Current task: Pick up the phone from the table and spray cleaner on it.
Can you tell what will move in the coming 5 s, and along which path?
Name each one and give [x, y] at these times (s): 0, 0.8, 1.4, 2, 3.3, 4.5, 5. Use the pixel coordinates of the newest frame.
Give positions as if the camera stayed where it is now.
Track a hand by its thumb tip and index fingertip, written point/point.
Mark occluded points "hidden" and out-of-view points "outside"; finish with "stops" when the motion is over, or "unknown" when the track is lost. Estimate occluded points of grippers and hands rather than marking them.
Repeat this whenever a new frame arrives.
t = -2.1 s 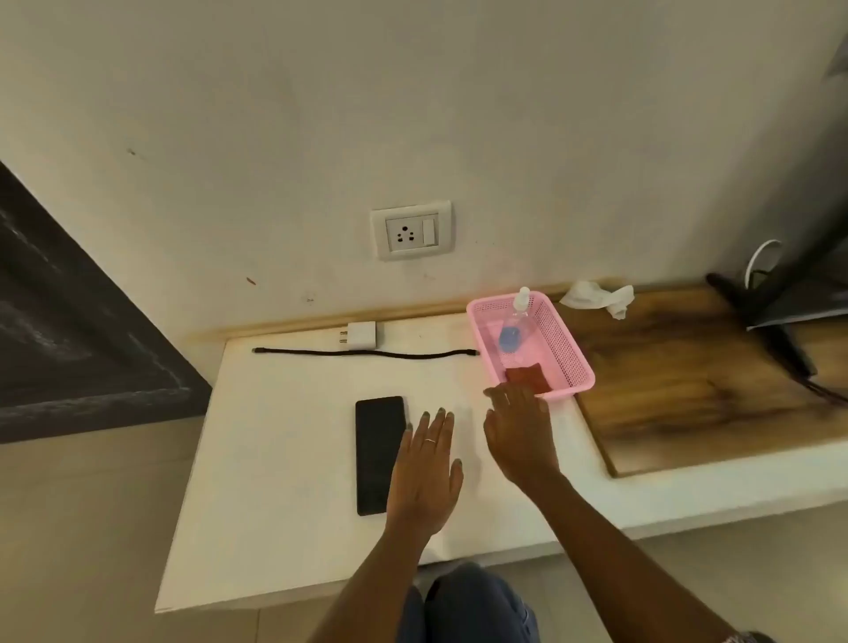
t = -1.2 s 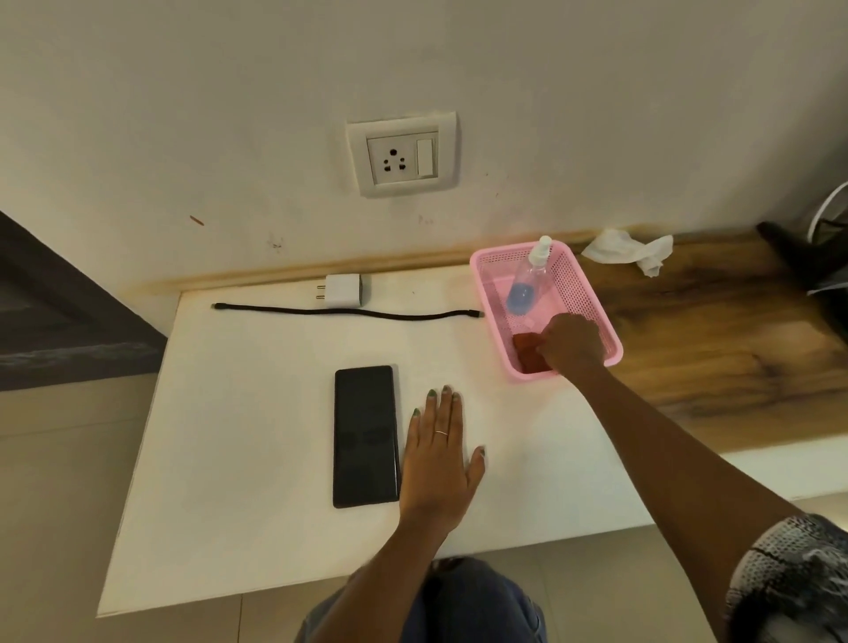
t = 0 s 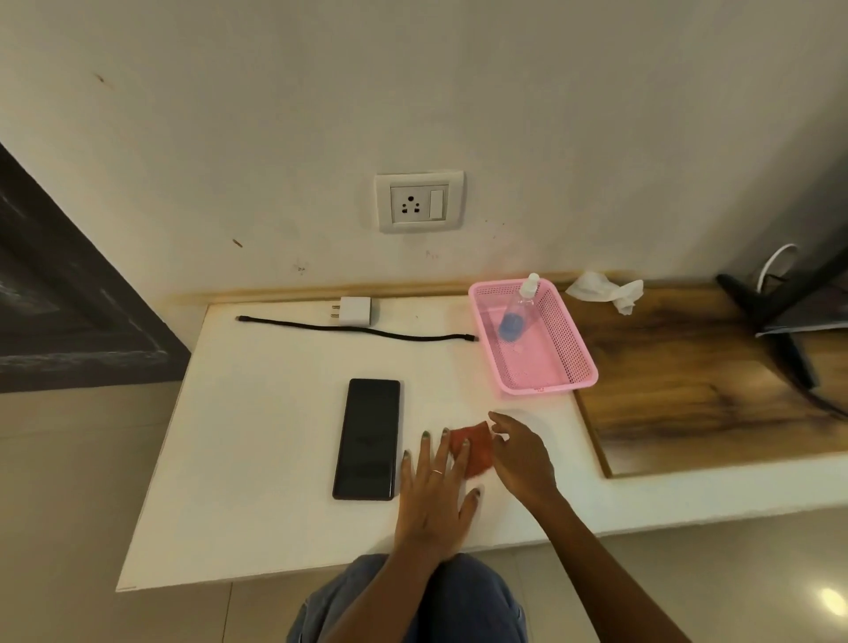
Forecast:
black smartphone: [367, 439] [367, 439] [367, 439] [371, 436] [339, 429] [281, 517] [313, 526]
clear spray bottle with blue liquid: [518, 310] [518, 310] [511, 312] [433, 430] [431, 454] outside [461, 632]
left hand: [482, 489]/[464, 442] [488, 510]/[481, 457] [491, 494]/[477, 448] [350, 454]/[318, 435] [310, 440]/[321, 429] [111, 551]/[276, 515] [120, 577]/[295, 491]
right hand: [492, 429]/[489, 412] [502, 309]/[527, 261] [500, 307]/[535, 262] [418, 433]/[446, 391] [397, 482]/[459, 409] outside/[386, 621] [351, 528]/[381, 397]

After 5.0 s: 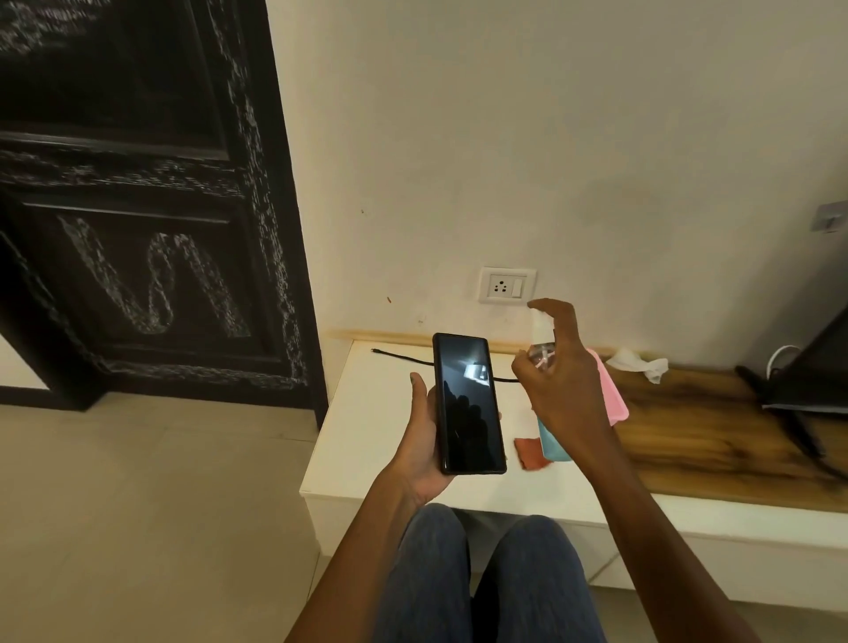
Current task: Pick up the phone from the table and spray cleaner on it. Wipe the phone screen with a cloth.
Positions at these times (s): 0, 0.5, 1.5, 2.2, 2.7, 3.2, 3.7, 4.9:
black smartphone: [469, 403] [461, 399] [442, 398] [437, 404] [438, 407] [449, 419] [463, 433] [491, 481]
clear spray bottle with blue liquid: [550, 387] [528, 488] [517, 448] [488, 420] [489, 420] [489, 420] [489, 420] hidden
small red cloth: [531, 453] [531, 453] [531, 453] [531, 453] [531, 453] [531, 453] [530, 456] [585, 413]
left hand: [421, 376]/[468, 379] [410, 373]/[462, 373] [395, 374]/[444, 377] [396, 381]/[439, 382] [402, 382]/[446, 387] [414, 393]/[456, 401] [427, 406]/[473, 411] [434, 440]/[522, 459]
right hand: [517, 348]/[534, 301] [483, 444]/[499, 400] [504, 408]/[525, 387] [482, 407]/[490, 401] [509, 434]/[529, 408] [534, 446]/[556, 444] [537, 459]/[546, 460] [565, 406]/[573, 384]

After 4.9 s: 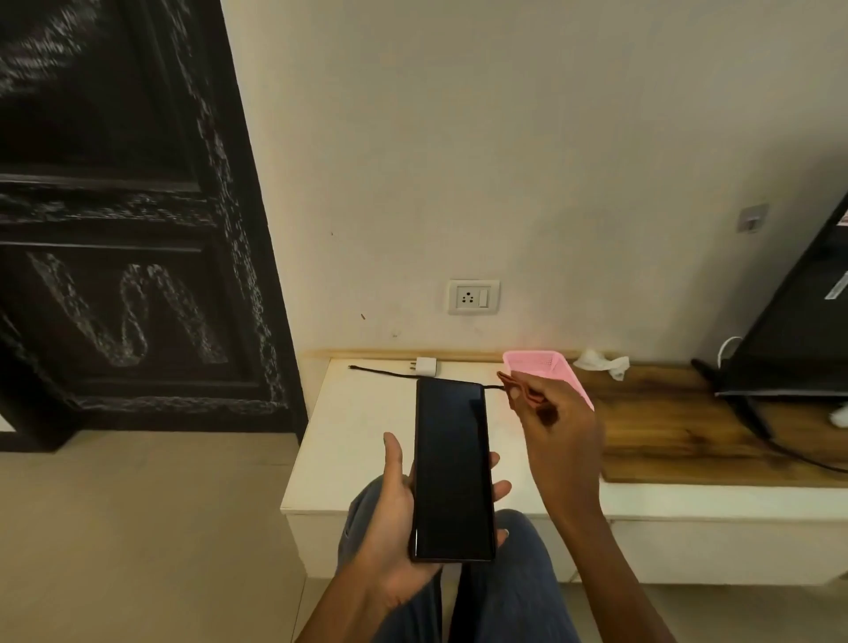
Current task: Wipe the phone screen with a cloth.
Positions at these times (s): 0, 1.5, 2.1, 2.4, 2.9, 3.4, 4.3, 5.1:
black smartphone: [453, 469] [444, 429] [453, 427] [452, 429] [450, 426] [455, 430] [452, 437] [463, 444]
small red cloth: [525, 395] [457, 335] [468, 329] [463, 328] [452, 336] [457, 330] [443, 345] [463, 320]
left hand: [396, 434]/[478, 446] [394, 392]/[468, 416] [402, 388]/[473, 408] [403, 390]/[475, 408] [401, 388]/[465, 401] [408, 391]/[475, 410] [408, 396]/[476, 413] [422, 401]/[490, 426]
right hand: [513, 394]/[519, 373] [469, 404]/[466, 376] [485, 407]/[480, 365] [488, 409]/[479, 364] [482, 418]/[466, 367] [491, 407]/[475, 362] [481, 410]/[459, 375] [498, 367]/[490, 340]

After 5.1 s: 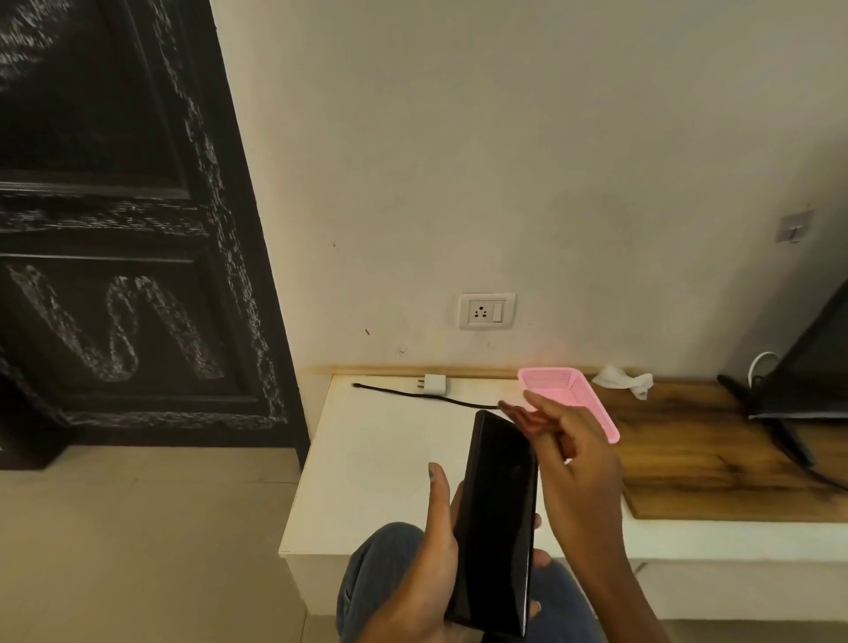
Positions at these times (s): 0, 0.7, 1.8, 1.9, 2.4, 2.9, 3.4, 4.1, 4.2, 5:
black smartphone: [497, 522] [497, 521] [479, 525] [472, 524] [478, 529] [468, 521] [472, 521] [467, 519] [465, 516] [461, 515]
small red cloth: [526, 420] [497, 430] [478, 450] [467, 467] [478, 453] [465, 467] [482, 443] [487, 442] [471, 452] [491, 447]
left hand: [446, 465]/[529, 497] [443, 460]/[502, 470] [433, 470]/[505, 493] [424, 468]/[495, 493] [435, 473]/[512, 493] [421, 467]/[499, 484] [413, 470]/[487, 487] [404, 469]/[488, 484] [405, 465]/[486, 483] [407, 472]/[486, 480]
right hand: [534, 420]/[526, 391] [512, 455]/[498, 422] [484, 467]/[474, 444] [463, 498]/[455, 468] [483, 501]/[474, 455] [465, 527]/[452, 477] [491, 498]/[480, 451] [493, 500]/[487, 450] [476, 514]/[463, 467] [508, 513]/[494, 458]

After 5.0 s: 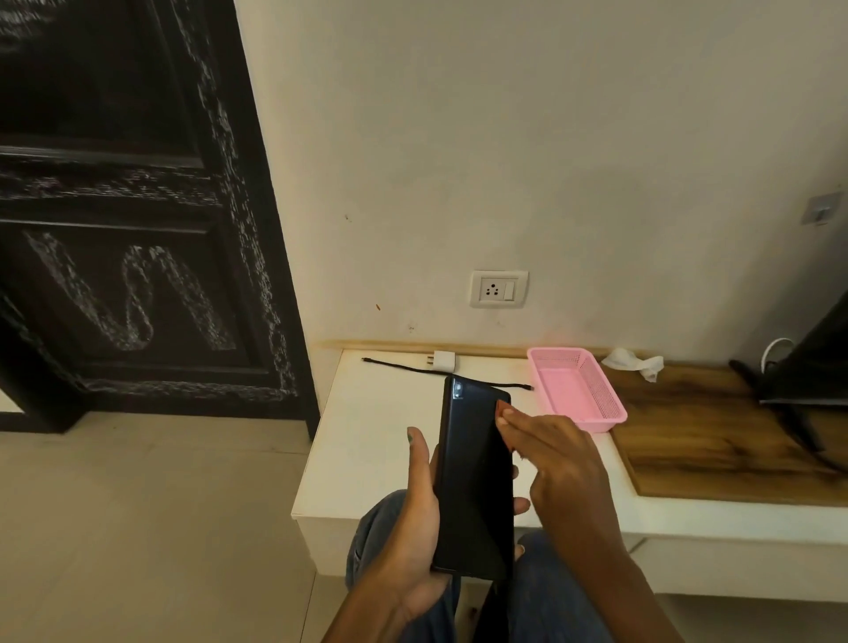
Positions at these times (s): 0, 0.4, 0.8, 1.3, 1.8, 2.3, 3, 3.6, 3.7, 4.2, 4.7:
black smartphone: [474, 477] [478, 479] [470, 469] [459, 465] [451, 471] [439, 463] [460, 460] [464, 462] [459, 462] [466, 467] [470, 463]
small red cloth: [504, 416] [511, 410] [503, 425] [487, 444] [479, 462] [468, 482] [474, 437] [474, 451] [465, 474] [461, 475] [457, 460]
left hand: [423, 434]/[498, 447] [426, 435]/[507, 452] [423, 431]/[495, 447] [406, 429]/[478, 440] [396, 437]/[467, 447] [380, 428]/[462, 441] [398, 427]/[474, 441] [398, 422]/[485, 439] [397, 422]/[480, 445] [402, 424]/[491, 453] [406, 421]/[497, 454]
right hand: [518, 480]/[507, 427] [536, 465]/[515, 420] [526, 482]/[506, 435] [514, 476]/[489, 444] [505, 501]/[478, 464] [471, 494]/[465, 488] [493, 488]/[477, 441] [488, 479]/[471, 459] [475, 491]/[456, 482] [465, 494]/[451, 482] [470, 488]/[446, 461]

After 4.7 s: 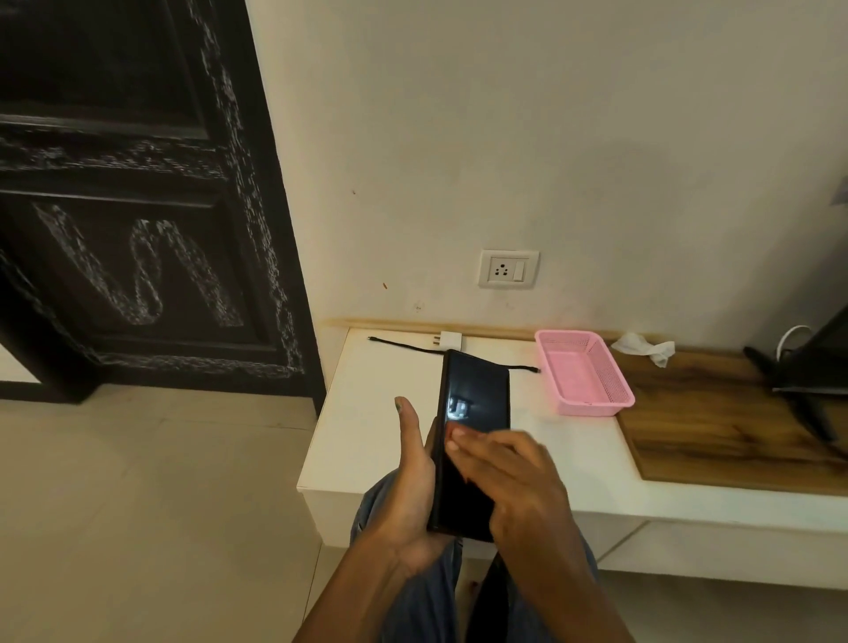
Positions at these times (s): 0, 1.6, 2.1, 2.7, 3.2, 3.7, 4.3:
black smartphone: [472, 444] [465, 438] [451, 440] [449, 432] [442, 435] [431, 432] [429, 426]
small red cloth: [458, 440] [443, 460] [430, 485] [457, 462] [437, 490] [435, 495] [471, 466]
left hand: [408, 400]/[500, 435] [384, 400]/[491, 435] [370, 405]/[464, 427] [367, 396]/[467, 411] [365, 404]/[470, 416] [357, 403]/[455, 405] [358, 397]/[464, 404]
right hand: [472, 469]/[448, 442] [473, 453]/[434, 460] [458, 499]/[416, 495] [463, 470]/[447, 469] [440, 515]/[408, 478] [446, 513]/[406, 466] [485, 475]/[469, 465]

